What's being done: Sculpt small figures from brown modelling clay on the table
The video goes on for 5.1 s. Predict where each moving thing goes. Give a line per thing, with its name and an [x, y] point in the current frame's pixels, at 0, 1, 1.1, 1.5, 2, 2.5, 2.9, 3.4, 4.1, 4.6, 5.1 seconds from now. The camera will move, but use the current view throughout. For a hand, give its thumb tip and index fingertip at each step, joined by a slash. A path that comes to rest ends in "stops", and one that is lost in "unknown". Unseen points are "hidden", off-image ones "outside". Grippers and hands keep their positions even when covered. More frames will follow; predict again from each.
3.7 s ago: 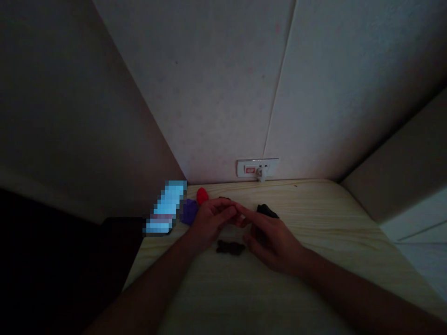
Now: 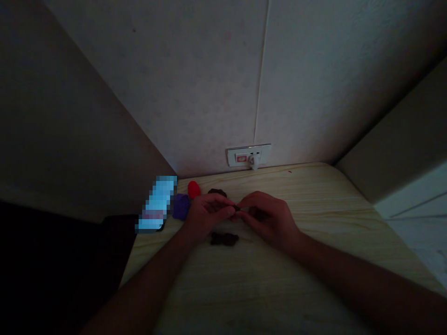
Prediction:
left hand: [238, 210]/[234, 206] [237, 208]/[235, 204] [237, 208]/[235, 206] [238, 208]/[235, 204] [237, 207]/[233, 205] [237, 209]/[235, 203] [238, 211]/[234, 204] [233, 205]/[231, 200] [234, 204]/[234, 200] [234, 206]/[234, 200] [232, 202]/[233, 203]
right hand: [238, 214]/[237, 209] [238, 213]/[236, 206] [238, 214]/[235, 205] [239, 212]/[237, 204] [240, 210]/[237, 204] [240, 212]/[237, 203] [241, 210]/[237, 208] [244, 214]/[232, 205] [244, 219]/[230, 201] stops

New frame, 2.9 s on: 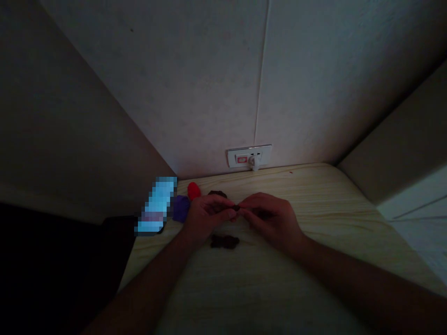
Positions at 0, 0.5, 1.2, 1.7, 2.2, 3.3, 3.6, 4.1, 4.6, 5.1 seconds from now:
small brown clay piece: [236, 208] [233, 205] [233, 205] [233, 205] [231, 205] [230, 204] [229, 203] [228, 202] stops
left hand: [238, 213]/[234, 206] [234, 207]/[231, 202] [234, 206]/[235, 202] [235, 208]/[235, 202] [233, 204]/[233, 205] [233, 206]/[234, 201] [231, 203]/[230, 201] [230, 202]/[227, 200] [229, 203]/[227, 196] [228, 201]/[226, 195]
right hand: [241, 212]/[238, 210] [244, 216]/[232, 207] [244, 222]/[230, 203] [244, 222]/[229, 205] [243, 225]/[228, 204] [242, 228]/[228, 200] [241, 226]/[225, 198] [241, 225]/[225, 197] [242, 229]/[227, 196] [240, 230]/[227, 196]

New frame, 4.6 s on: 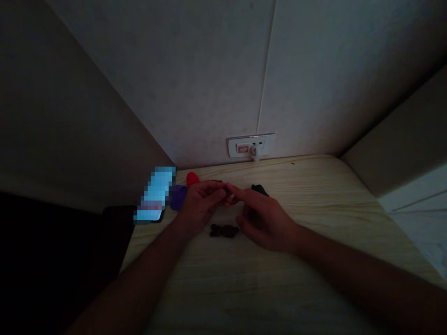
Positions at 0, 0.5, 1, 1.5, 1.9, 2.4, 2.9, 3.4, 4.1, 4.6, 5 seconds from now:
small brown clay piece: [227, 191] [226, 189] [225, 188] [235, 199] stops
left hand: [229, 193]/[227, 185] [227, 190]/[226, 185] [225, 189]/[225, 181] [236, 200]/[234, 191] [237, 203]/[231, 201] [239, 203]/[237, 196] stops
right hand: [241, 219]/[227, 185] [240, 220]/[226, 186] [240, 217]/[225, 185] [240, 205]/[232, 198] [238, 207]/[233, 198] stops

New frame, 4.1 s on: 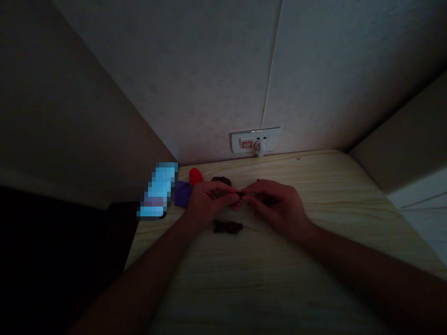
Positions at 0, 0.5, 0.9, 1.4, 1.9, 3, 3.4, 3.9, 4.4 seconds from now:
small brown clay piece: [240, 195] [240, 195] [241, 194] [240, 196] [239, 192] [233, 187] [234, 188] [235, 190] [240, 198]
left hand: [240, 197]/[238, 193] [239, 197]/[239, 191] [241, 199]/[239, 193] [242, 202]/[240, 194] [237, 193]/[237, 189] [235, 189]/[233, 182] [237, 192]/[233, 184] [239, 195]/[234, 187] [241, 199]/[239, 195]
right hand: [244, 199]/[240, 193] [246, 198]/[242, 193] [244, 201]/[240, 193] [244, 202]/[240, 196] [246, 200]/[237, 189] [249, 202]/[232, 189] [252, 203]/[235, 194] stops

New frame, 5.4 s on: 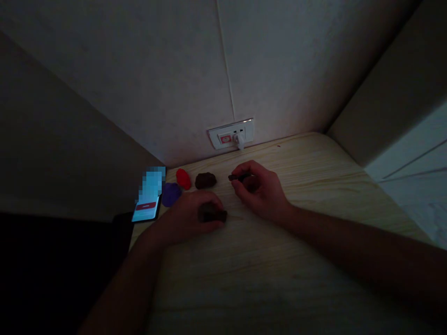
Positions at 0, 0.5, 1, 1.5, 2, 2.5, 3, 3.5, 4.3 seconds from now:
brown clay bear figure: [213, 215] [214, 203] [210, 188] [210, 187] [211, 189] [214, 187] [213, 186] [212, 186] [206, 180]
small brown clay piece: [233, 178] [233, 179] [228, 186] [230, 184] [228, 191] [228, 191] [227, 194] [225, 197] [230, 195]
left hand: [222, 223]/[221, 212] [213, 208]/[215, 186] [216, 195]/[211, 185] [221, 193]/[215, 183] [224, 197]/[219, 184] [222, 195]/[215, 181] [223, 199]/[215, 184] [222, 199]/[217, 185] [215, 187]/[212, 178]
right hand: [233, 184]/[234, 178] [234, 184]/[235, 178] [230, 190]/[225, 183] [231, 189]/[231, 180] [230, 196]/[228, 191] [230, 195]/[231, 191] [232, 199]/[229, 195] [229, 201]/[223, 194] [233, 201]/[231, 193]

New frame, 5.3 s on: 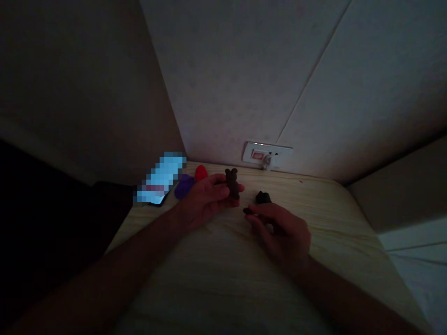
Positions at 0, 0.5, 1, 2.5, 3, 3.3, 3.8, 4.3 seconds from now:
brown clay bear figure: [233, 183] [233, 187] [234, 188] [236, 196] [237, 200] [237, 204] [238, 201] [239, 205]
left hand: [231, 191]/[231, 179] [230, 195]/[238, 184] [231, 194]/[241, 186] [233, 203]/[242, 191] [232, 205]/[239, 195] [233, 209]/[240, 199] stops
right hand: [250, 218]/[248, 211] [252, 212]/[251, 202] [254, 211]/[252, 202] [252, 211]/[253, 205] [250, 212]/[253, 207] [250, 213]/[253, 209] [249, 211]/[252, 206] [247, 214]/[247, 204]

